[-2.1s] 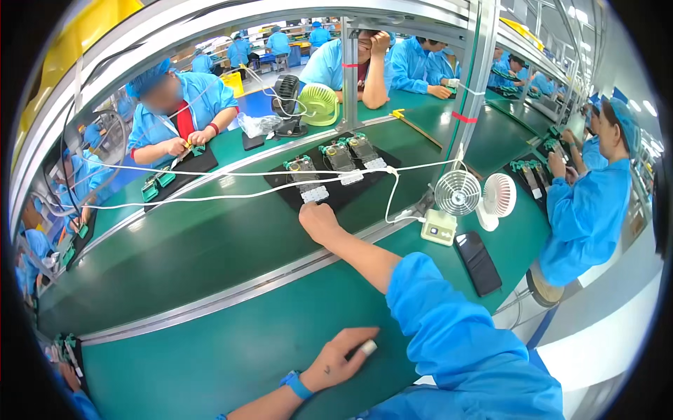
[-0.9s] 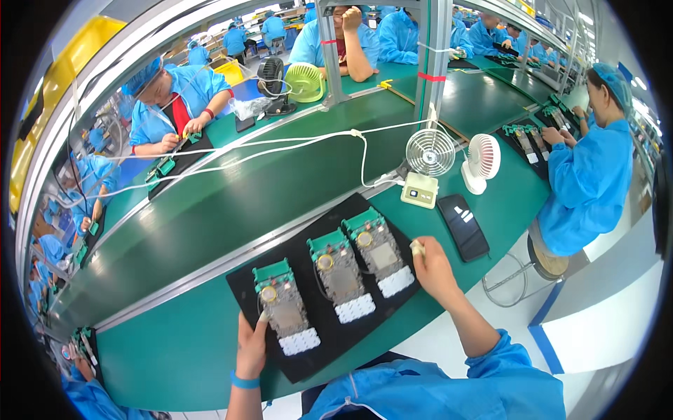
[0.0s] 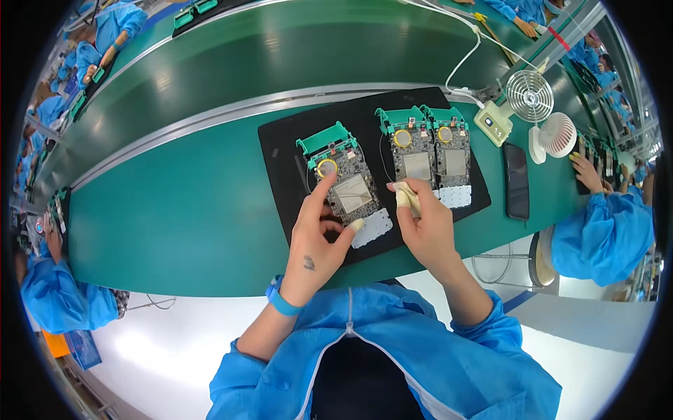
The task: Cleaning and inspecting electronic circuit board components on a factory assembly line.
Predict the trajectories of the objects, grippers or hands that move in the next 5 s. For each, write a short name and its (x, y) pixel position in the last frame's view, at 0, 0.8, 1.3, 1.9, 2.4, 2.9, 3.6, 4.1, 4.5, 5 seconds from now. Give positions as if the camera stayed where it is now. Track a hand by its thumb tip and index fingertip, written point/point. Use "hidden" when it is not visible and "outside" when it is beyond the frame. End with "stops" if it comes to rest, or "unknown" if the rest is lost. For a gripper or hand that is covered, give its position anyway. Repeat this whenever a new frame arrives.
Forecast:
circuit board with green bracket: (346, 184) (340, 180) (341, 181) (342, 181) (342, 178) (339, 182) (317, 198) (345, 205) (345, 207) (354, 200)
small cream-wrapped pry tool: (408, 196) (386, 212) (376, 214) (367, 213) (366, 211) (355, 197) (344, 189) (335, 183) (344, 179) (368, 207)
left hand: (352, 225)/(324, 167) (350, 219)/(340, 219) (348, 218)/(337, 222) (348, 218)/(338, 222) (349, 217)/(338, 220) (296, 185)/(311, 156) (319, 206)/(313, 167) (310, 208)/(309, 177) (313, 197)/(314, 177) (327, 207)/(327, 180)
right hand: (403, 202)/(401, 183) (378, 219)/(381, 201) (366, 222)/(373, 206) (365, 226)/(369, 208) (361, 224)/(369, 209) (354, 210)/(356, 190) (324, 194)/(322, 177) (334, 198)/(330, 188) (333, 195)/(328, 185) (359, 216)/(346, 200)

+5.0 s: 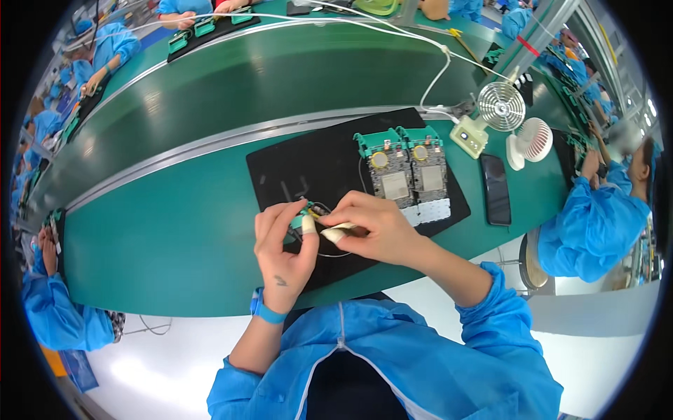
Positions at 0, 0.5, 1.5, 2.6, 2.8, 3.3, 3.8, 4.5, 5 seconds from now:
circuit board with green bracket: (331, 223) (337, 213) (323, 238) (318, 240) (318, 239) (324, 233) stops
small cream-wrapped pry tool: (345, 229) (350, 219) (336, 239) (330, 266) (330, 265) (336, 262) (342, 258) (330, 259) (331, 261)
left hand: (306, 230)/(305, 205) (305, 209)/(310, 184) (292, 264)/(287, 233) (304, 271)/(292, 238) (304, 270)/(292, 237) (309, 264)/(293, 228) stops
right hand: (337, 238)/(323, 223) (343, 237)/(332, 217) (326, 251)/(319, 238) (329, 274)/(322, 262) (327, 272)/(322, 259) (329, 276)/(329, 254) (333, 273)/(330, 249) (325, 264)/(320, 248) (323, 273)/(325, 255)

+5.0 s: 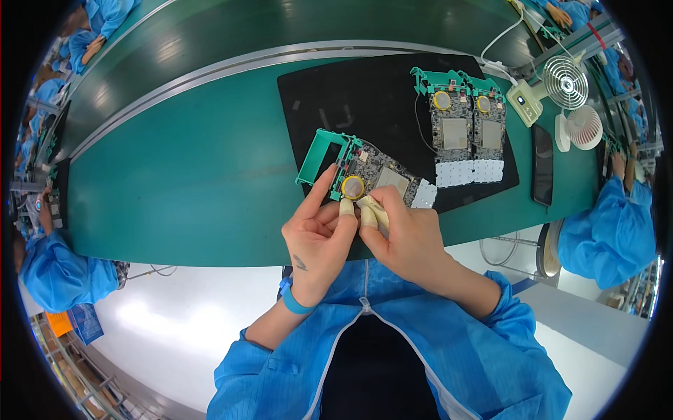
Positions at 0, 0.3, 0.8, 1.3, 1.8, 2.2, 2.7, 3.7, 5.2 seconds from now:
small cream-wrapped pry tool: (375, 210) (375, 211) (371, 211) (372, 210) (401, 194) (393, 219) (399, 217) (387, 205) (405, 144)
left hand: (346, 212)/(329, 167) (348, 214)/(330, 168) (346, 212)/(329, 167) (346, 211)/(330, 166) (351, 210)/(333, 165) (351, 207)/(331, 162) (363, 206)/(335, 150) (363, 205)/(330, 145) (331, 179)/(339, 137)
right hand: (363, 223)/(369, 202) (360, 220)/(370, 202) (356, 221)/(367, 205) (358, 220)/(368, 203) (389, 210)/(383, 185) (391, 226)/(388, 206) (389, 228)/(392, 205) (382, 219)/(387, 200) (394, 164)/(389, 146)

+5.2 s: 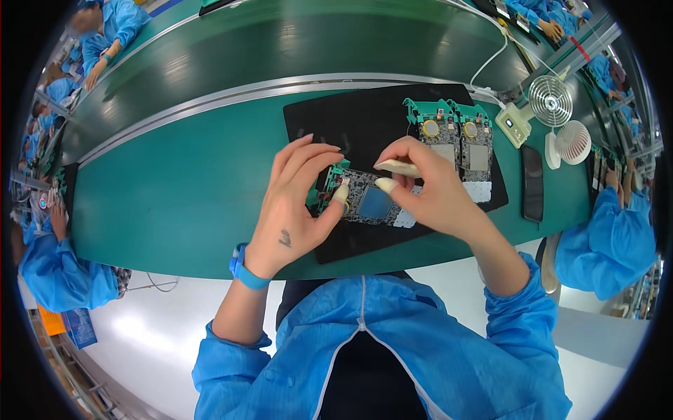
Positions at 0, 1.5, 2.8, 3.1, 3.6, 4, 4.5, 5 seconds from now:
circuit board with green bracket: (363, 197) (376, 186) (377, 159) (398, 151) (434, 136) stops
circuit board with green bracket: (440, 139) (440, 139) (432, 134) (418, 134) (371, 177) (370, 175) (368, 174) (372, 184)
small cream-wrapped pry tool: (397, 168) (360, 187) (455, 124) (444, 117) (423, 163) (399, 210) (394, 209) (407, 170)
left hand: (331, 200)/(338, 162) (346, 179)/(351, 166) (356, 177)/(338, 137) (382, 150)/(372, 119) (368, 218)/(363, 207) (368, 214)/(361, 215) (371, 217)/(360, 213) (335, 178)/(342, 146)
right hand: (387, 186)/(383, 170) (350, 195)/(362, 177) (447, 131)/(453, 122) (436, 125)/(435, 113) (412, 171)/(412, 152) (390, 221)/(398, 201) (391, 218)/(395, 201) (399, 181)/(396, 172)

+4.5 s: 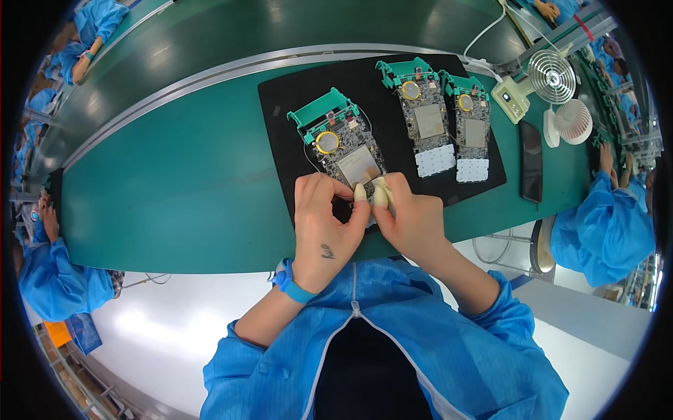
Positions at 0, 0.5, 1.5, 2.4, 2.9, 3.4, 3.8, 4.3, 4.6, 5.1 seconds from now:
circuit board with green bracket: (350, 155) (353, 168) (360, 172) (361, 173) (347, 158) (369, 171) (369, 173) (332, 194) stops
small cream-wrapped pry tool: (383, 191) (396, 149) (370, 136) (379, 150) (368, 192) (381, 133) (384, 135) (343, 226) (343, 231) (345, 233)
left hand: (357, 201)/(345, 197) (314, 161)/(321, 124) (333, 168)/(325, 128) (332, 158)/(331, 132) (317, 157)/(329, 126) (328, 167)/(340, 130) (331, 170)/(338, 132) (314, 234)/(305, 192) (315, 227)/(306, 183) (318, 228)/(307, 182)
right hand: (379, 200)/(383, 182) (386, 161)/(383, 152) (362, 153)/(351, 137) (362, 165)/(354, 145) (365, 200)/(350, 176) (370, 150)/(362, 133) (368, 151)/(360, 136) (349, 231)/(336, 214) (351, 237)/(334, 220) (348, 236)/(338, 222)

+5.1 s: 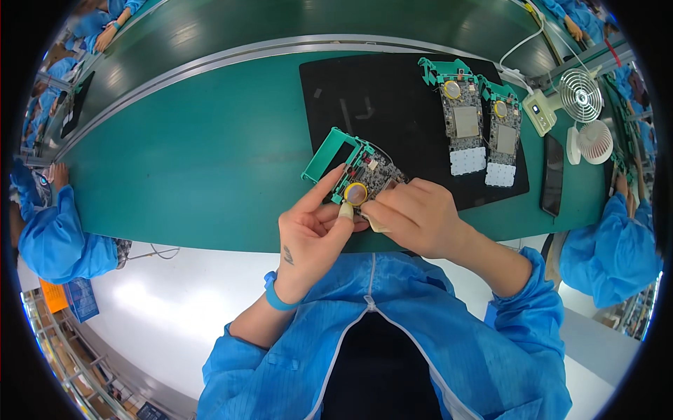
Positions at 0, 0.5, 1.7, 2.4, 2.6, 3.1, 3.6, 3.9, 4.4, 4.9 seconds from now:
circuit board with green bracket: (371, 181) (372, 176) (384, 166) (385, 165) (386, 167) (386, 167) (387, 165) (387, 164) (373, 154) (372, 152)
small cream-wrapped pry tool: (374, 220) (380, 213) (381, 200) (390, 204) (402, 211) (396, 198) (399, 200) (397, 196) (404, 189) (412, 179)
left hand: (348, 213)/(341, 166) (350, 209)/(342, 163) (360, 202)/(343, 154) (361, 195)/(344, 149) (364, 196)/(345, 148) (374, 196)/(347, 140) (376, 196)/(349, 139) (380, 195)/(350, 134) (366, 176)/(345, 119) (366, 178)/(345, 117)
right hand: (376, 224)/(369, 208) (377, 221)/(378, 199) (367, 213)/(380, 200) (398, 214)/(390, 186) (401, 215)/(401, 196) (382, 213)/(395, 190) (389, 213)/(398, 195) (390, 209)/(397, 188) (414, 194)/(401, 180) (411, 187)/(407, 172)

